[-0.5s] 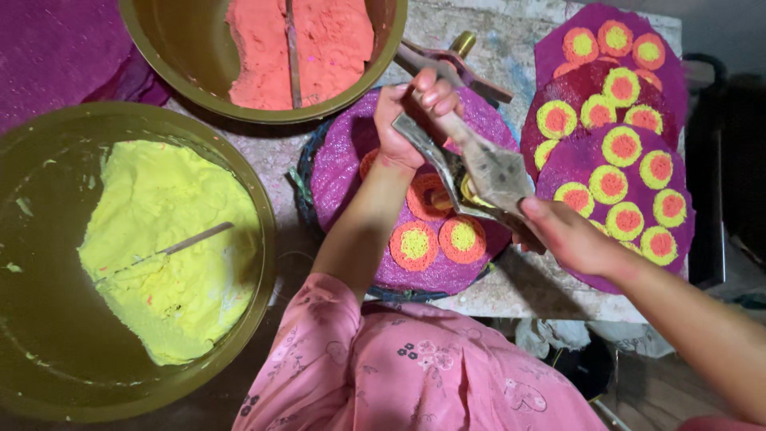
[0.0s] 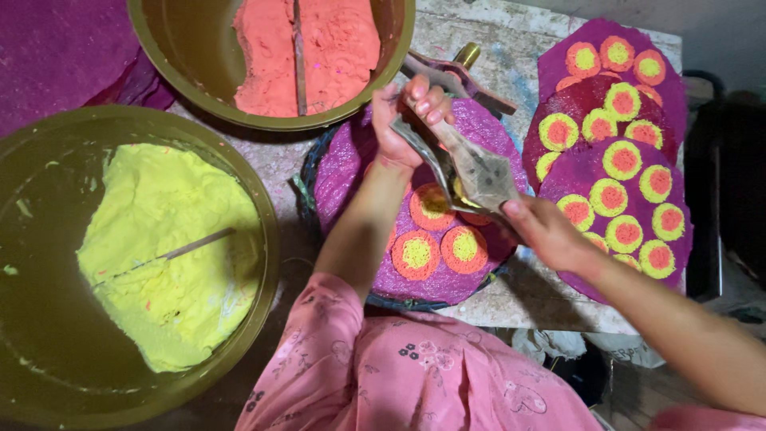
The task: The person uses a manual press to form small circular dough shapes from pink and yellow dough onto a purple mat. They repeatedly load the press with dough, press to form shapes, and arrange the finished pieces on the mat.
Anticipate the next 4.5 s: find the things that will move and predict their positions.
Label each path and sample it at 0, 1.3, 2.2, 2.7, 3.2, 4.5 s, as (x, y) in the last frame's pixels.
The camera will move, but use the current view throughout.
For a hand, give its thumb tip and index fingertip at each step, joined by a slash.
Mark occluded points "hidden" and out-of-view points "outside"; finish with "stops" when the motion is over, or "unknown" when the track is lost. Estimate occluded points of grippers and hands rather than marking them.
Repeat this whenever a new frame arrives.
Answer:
grey wooden press with brass cylinder: (475, 177) (505, 126) (546, 151) (541, 152) (430, 170) (533, 9)
purple mat with pink-rimmed dough rounds: (415, 206) (415, 206) (415, 206) (429, 202) stops
dark round woven tray: (409, 210) (409, 210) (420, 206) (424, 212) (430, 223) (430, 223)
left hand: (392, 80)/(416, 96) (438, 27)/(453, 44) (350, 140)/(343, 120) (326, 219)/(311, 179) (329, 167)/(344, 130) (339, 189)/(339, 174)
right hand: (508, 201)/(513, 230) (549, 150)/(541, 186) (569, 225)/(526, 224) (572, 214)/(516, 199) (476, 192)/(458, 227) (543, 66)/(518, 70)

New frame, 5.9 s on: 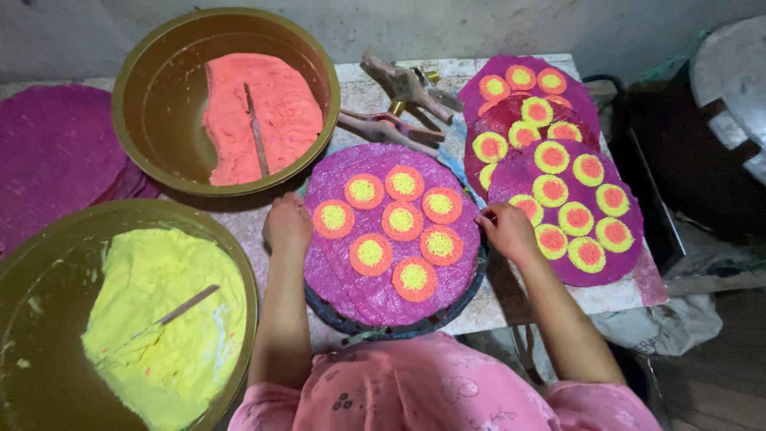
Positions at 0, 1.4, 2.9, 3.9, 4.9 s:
pinkish wooden dough press: (388, 128) (388, 128) (400, 122) (339, 383) (154, 118)
purple mat with pink-rimmed dough rounds: (390, 235) (593, 256) (550, 239) stops
thin white ring: hidden (292, 322) (305, 336) (353, 259) (353, 259)
left hand: (305, 203)/(300, 198) (533, 185)/(537, 165) (295, 349)/(285, 347) (300, 396)/(301, 395) (185, 153)/(183, 147)
right hand: (477, 217)/(483, 213) (699, 269)/(693, 267) (431, 150)/(430, 124) (368, 398)/(351, 354) (223, 124)/(229, 124)

